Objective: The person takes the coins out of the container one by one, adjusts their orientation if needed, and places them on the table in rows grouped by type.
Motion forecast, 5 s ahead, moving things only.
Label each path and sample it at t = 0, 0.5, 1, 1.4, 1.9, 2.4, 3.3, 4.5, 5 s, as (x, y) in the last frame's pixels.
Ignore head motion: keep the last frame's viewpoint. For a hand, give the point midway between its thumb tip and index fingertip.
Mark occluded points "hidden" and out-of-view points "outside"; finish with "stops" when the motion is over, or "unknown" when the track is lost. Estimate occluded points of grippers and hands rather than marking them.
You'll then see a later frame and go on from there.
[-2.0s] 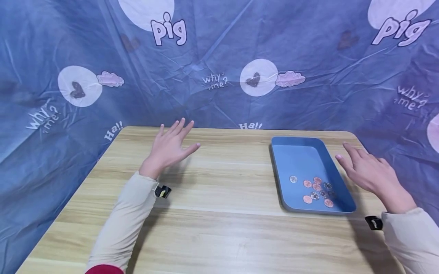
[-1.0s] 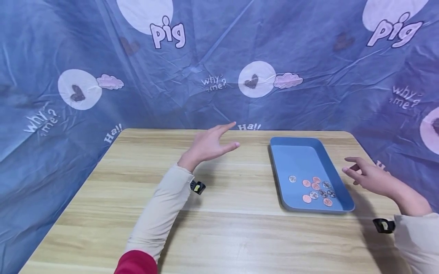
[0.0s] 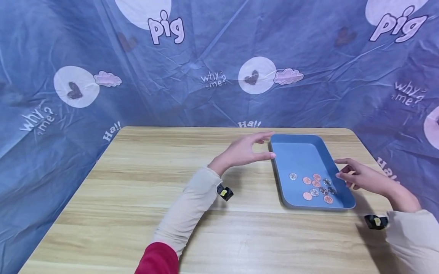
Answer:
left hand: (281, 144) (295, 153) (306, 159) (309, 159) (312, 165) (309, 170) (304, 177) (299, 179) (298, 179)

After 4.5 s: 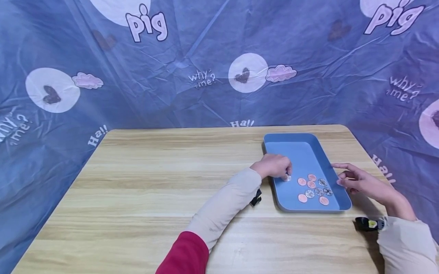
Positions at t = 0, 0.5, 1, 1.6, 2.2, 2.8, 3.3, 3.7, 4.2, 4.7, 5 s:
silver coin: (288, 178) (287, 178) (288, 178) (290, 178) (293, 178) (287, 163) (272, 152) (257, 151) (249, 159) (245, 163) (245, 164)
left hand: (293, 180) (292, 180) (293, 180) (296, 180) (299, 179) (292, 162) (276, 152) (261, 150) (253, 158) (248, 163) (248, 163)

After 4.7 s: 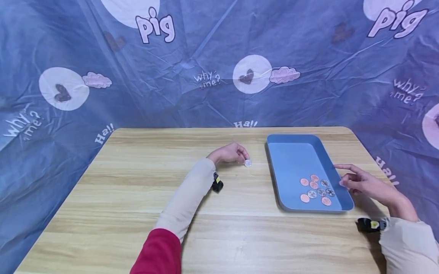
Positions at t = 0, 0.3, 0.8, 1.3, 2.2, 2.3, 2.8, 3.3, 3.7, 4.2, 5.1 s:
left hand: (251, 163) (251, 163) (252, 164) (252, 166) (280, 150) (288, 149) (313, 154) (313, 170) (317, 178) (315, 184) (312, 186)

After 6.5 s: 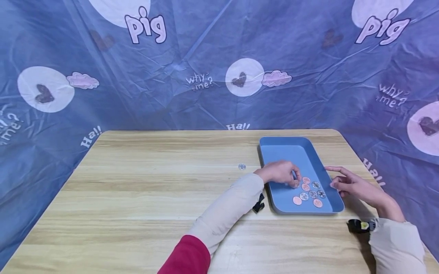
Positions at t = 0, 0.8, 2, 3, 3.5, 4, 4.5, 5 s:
copper coin: (296, 183) (299, 176) (263, 169) (243, 180) stops
left hand: (304, 187) (307, 178) (269, 171) (247, 182) (249, 185) (249, 186) (255, 172) (280, 168)

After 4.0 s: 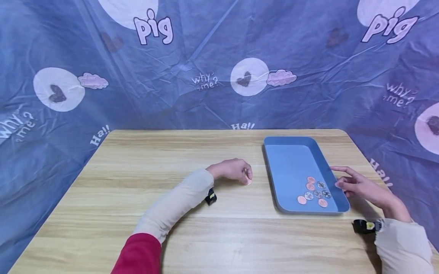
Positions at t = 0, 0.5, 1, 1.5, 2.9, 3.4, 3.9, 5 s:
left hand: (253, 184) (260, 171) (284, 167) (318, 183) (311, 201) (309, 203) stops

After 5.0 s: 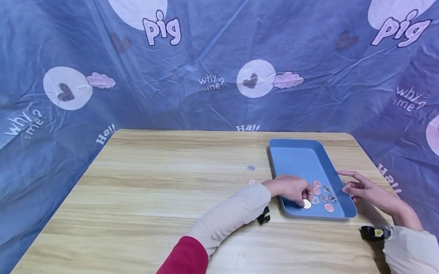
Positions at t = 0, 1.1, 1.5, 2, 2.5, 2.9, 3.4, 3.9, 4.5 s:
copper coin: (307, 204) (309, 201) (308, 195) (297, 184) (277, 172) (265, 171) (251, 171) (244, 177) (241, 182)
left hand: (311, 207) (316, 203) (315, 198) (303, 186) (283, 174) (270, 171) (257, 172) (249, 178) (247, 184)

